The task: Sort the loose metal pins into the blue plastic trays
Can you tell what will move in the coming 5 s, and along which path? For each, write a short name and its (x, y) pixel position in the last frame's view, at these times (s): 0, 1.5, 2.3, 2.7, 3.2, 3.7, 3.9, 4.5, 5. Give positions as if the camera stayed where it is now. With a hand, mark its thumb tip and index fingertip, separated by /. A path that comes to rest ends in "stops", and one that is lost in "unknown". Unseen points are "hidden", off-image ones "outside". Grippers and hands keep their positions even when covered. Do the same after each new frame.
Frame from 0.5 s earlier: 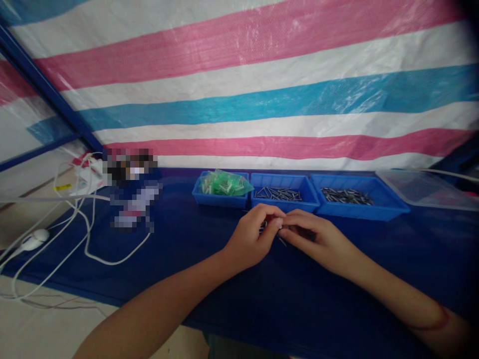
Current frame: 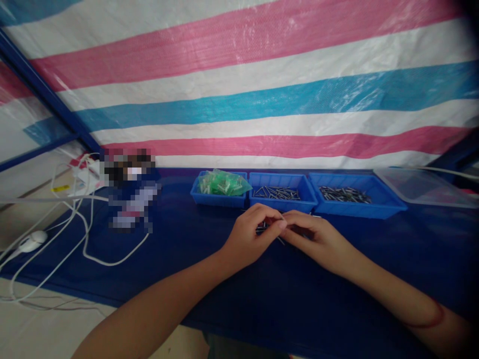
metal pin: hidden hidden hidden hidden hidden (280, 221) (283, 223) (287, 225) (310, 200)
left hand: (284, 224)/(283, 224) (273, 237)/(271, 233) (273, 231)/(278, 229) (272, 246)/(260, 232) (269, 232)/(263, 232) (280, 224)/(279, 228) (282, 223)/(284, 231) (288, 231)/(285, 230) (281, 226)/(277, 220)
right hand: (282, 230)/(272, 231) (358, 181)/(369, 182) (294, 218)/(295, 220) (296, 218)/(296, 220) (293, 221)/(293, 225) (283, 227)/(279, 224) (286, 227)/(282, 225) (291, 226)/(288, 225) (319, 206)/(313, 206)

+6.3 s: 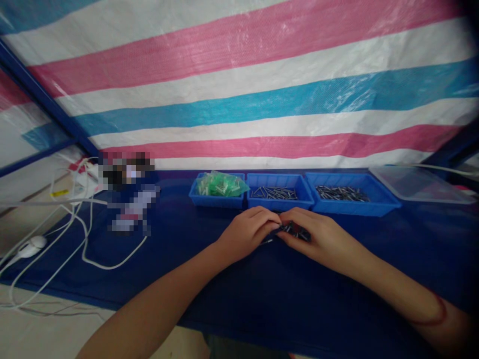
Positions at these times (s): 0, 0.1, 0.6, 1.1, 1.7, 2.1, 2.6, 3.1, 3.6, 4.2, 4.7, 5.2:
metal pin: (278, 223) (279, 221) (276, 216) (281, 218) (273, 215) (331, 170) hidden hidden hidden hidden hidden hidden
metal pin: (266, 242) (256, 274) stops
metal pin: hidden hidden hidden hidden hidden hidden hidden hidden (285, 217) (278, 217) (281, 214) (370, 173)
left hand: (278, 226)/(282, 227) (277, 225)/(282, 225) (275, 220)/(276, 219) (277, 226)/(278, 226) (278, 222)/(274, 220) (272, 228)/(268, 220) (272, 254)/(261, 238) (271, 229)/(267, 230) (283, 224)/(283, 224) (276, 216)/(275, 216) (276, 219)/(277, 217) (291, 262)/(294, 239)
right hand: (283, 235)/(278, 229) (281, 233)/(276, 228) (280, 229)/(276, 226) (287, 218)/(285, 219) (287, 222)/(281, 220) (346, 179)/(340, 182) (331, 184)/(330, 189) (282, 227)/(280, 229) (287, 223)/(282, 222) (284, 225)/(280, 234) (289, 222)/(287, 228) (375, 177)/(380, 187)

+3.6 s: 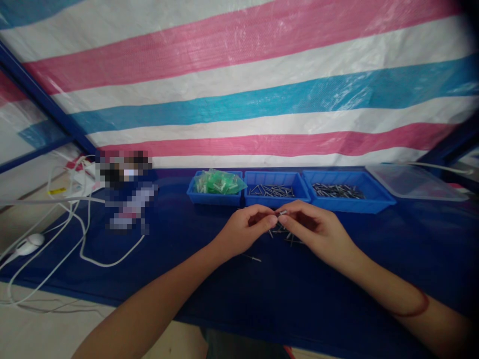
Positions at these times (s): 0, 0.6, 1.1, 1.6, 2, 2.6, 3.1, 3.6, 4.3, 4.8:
metal pin: (252, 257) (252, 257) (252, 257) (252, 257) (252, 257) (264, 238) (274, 222) (271, 219) (274, 209) (332, 170)
metal pin: (281, 213) (273, 214) (276, 211) (365, 170) hidden hidden hidden hidden hidden hidden
left hand: (278, 221)/(278, 221) (272, 213)/(271, 212) (272, 215)/(273, 213) (286, 257)/(290, 235) (282, 241)/(286, 236) (260, 210)/(267, 211) (275, 222)/(274, 216) (271, 215)/(270, 216) (270, 215)/(270, 214) (272, 226)/(273, 223)
right hand: (282, 219)/(278, 218) (279, 221)/(275, 231) (284, 218)/(282, 224) (369, 174)/(374, 184) (310, 201)/(310, 207) (260, 256)/(252, 256) (276, 225)/(272, 227) (274, 224)/(267, 220) (280, 214)/(277, 210) (338, 175)/(337, 175)

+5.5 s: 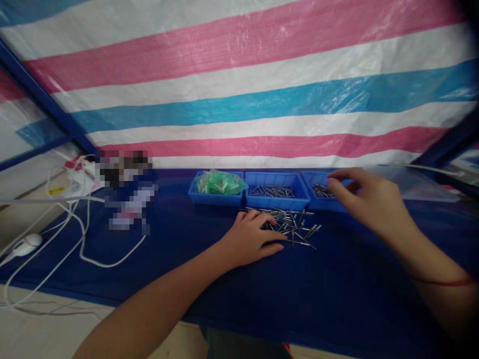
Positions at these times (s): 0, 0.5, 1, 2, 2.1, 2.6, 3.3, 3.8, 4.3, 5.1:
metal pin: hidden hidden hidden (255, 204) (258, 204) (283, 191) hidden hidden hidden hidden
left hand: (283, 247)/(286, 238) (277, 237)/(282, 228) (272, 222)/(278, 220) (255, 201)/(257, 198) (254, 200)/(256, 198) (270, 214)/(272, 210) (288, 245)/(293, 236) (279, 229)/(282, 227) (268, 209)/(272, 205) (271, 212)/(267, 211)
right hand: (332, 185)/(330, 182) (289, 222)/(287, 224) (284, 225)/(284, 231) (251, 212)/(250, 214) (256, 209)/(255, 211) (294, 188)/(294, 197) (312, 179)/(311, 178) (287, 201)/(283, 201) (275, 205)/(272, 205) (277, 206)/(273, 205)

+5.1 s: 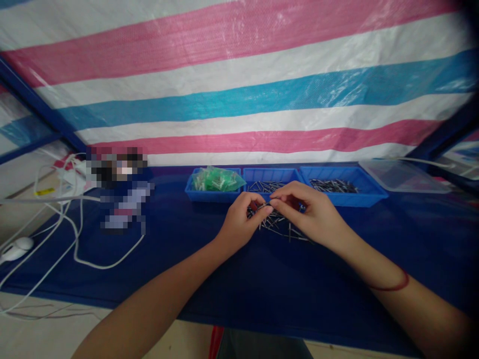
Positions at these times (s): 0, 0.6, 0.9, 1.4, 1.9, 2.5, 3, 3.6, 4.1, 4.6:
metal pin: (269, 203) (337, 158) hidden hidden hidden hidden hidden hidden hidden hidden
metal pin: hidden hidden hidden hidden (268, 208) (271, 205) (269, 203) (312, 167) hidden hidden
left hand: (270, 209)/(265, 208) (274, 221)/(276, 214) (282, 237)/(282, 222) (273, 228)/(272, 225) (265, 206)/(268, 208) (274, 212)/(277, 209) (272, 210)/(270, 206) (285, 232)/(288, 220) (282, 234)/(286, 230) (274, 224)/(272, 223)
right hand: (276, 202)/(272, 201) (346, 163)/(344, 170) (328, 173)/(333, 172) (291, 192)/(286, 185) (272, 214)/(265, 213) (273, 206)/(270, 206) (276, 205)/(272, 204) (320, 173)/(320, 178) (323, 175)/(329, 176) (284, 204)/(284, 206)

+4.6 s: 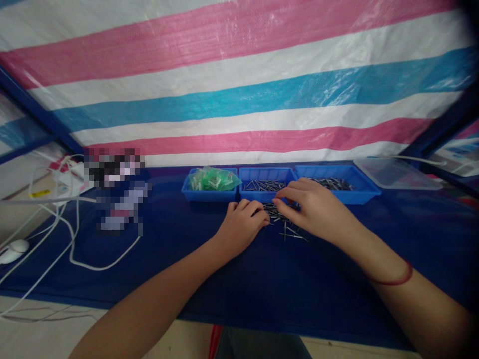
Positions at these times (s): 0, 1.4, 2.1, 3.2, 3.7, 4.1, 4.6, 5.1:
metal pin: hidden (265, 205) (338, 174) hidden hidden hidden hidden hidden
metal pin: hidden hidden hidden (261, 203) (258, 202) (259, 199) (305, 169) hidden
left hand: (268, 223)/(266, 222) (266, 212)/(265, 211) (292, 246)/(301, 232) (261, 205)/(258, 199) (255, 198)/(255, 197) (255, 200)/(256, 196) (264, 214)/(264, 213) (292, 247)/(297, 236)
right hand: (278, 203)/(277, 205) (271, 206)/(268, 208) (346, 180)/(346, 181) (264, 206)/(263, 207) (260, 207)/(262, 203) (262, 204)/(263, 204) (309, 171)/(309, 172) (316, 169)/(317, 174)

